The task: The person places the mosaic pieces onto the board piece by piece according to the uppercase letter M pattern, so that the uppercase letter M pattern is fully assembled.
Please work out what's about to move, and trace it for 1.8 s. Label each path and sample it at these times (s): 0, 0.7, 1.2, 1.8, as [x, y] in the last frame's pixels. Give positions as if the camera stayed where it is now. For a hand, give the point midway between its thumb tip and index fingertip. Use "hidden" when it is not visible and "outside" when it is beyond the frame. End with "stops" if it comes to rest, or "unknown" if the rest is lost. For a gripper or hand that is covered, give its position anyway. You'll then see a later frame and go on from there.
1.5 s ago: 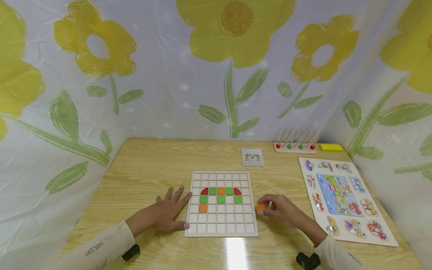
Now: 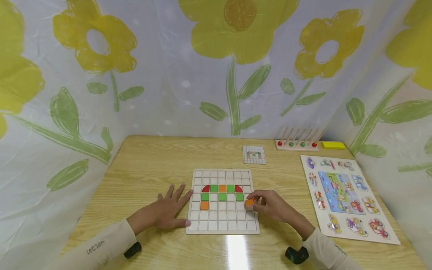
orange square mosaic piece: [249, 202] [246, 204] [242, 204] [240, 206]
right hand: [243, 203] [241, 202] [236, 203] [234, 205]

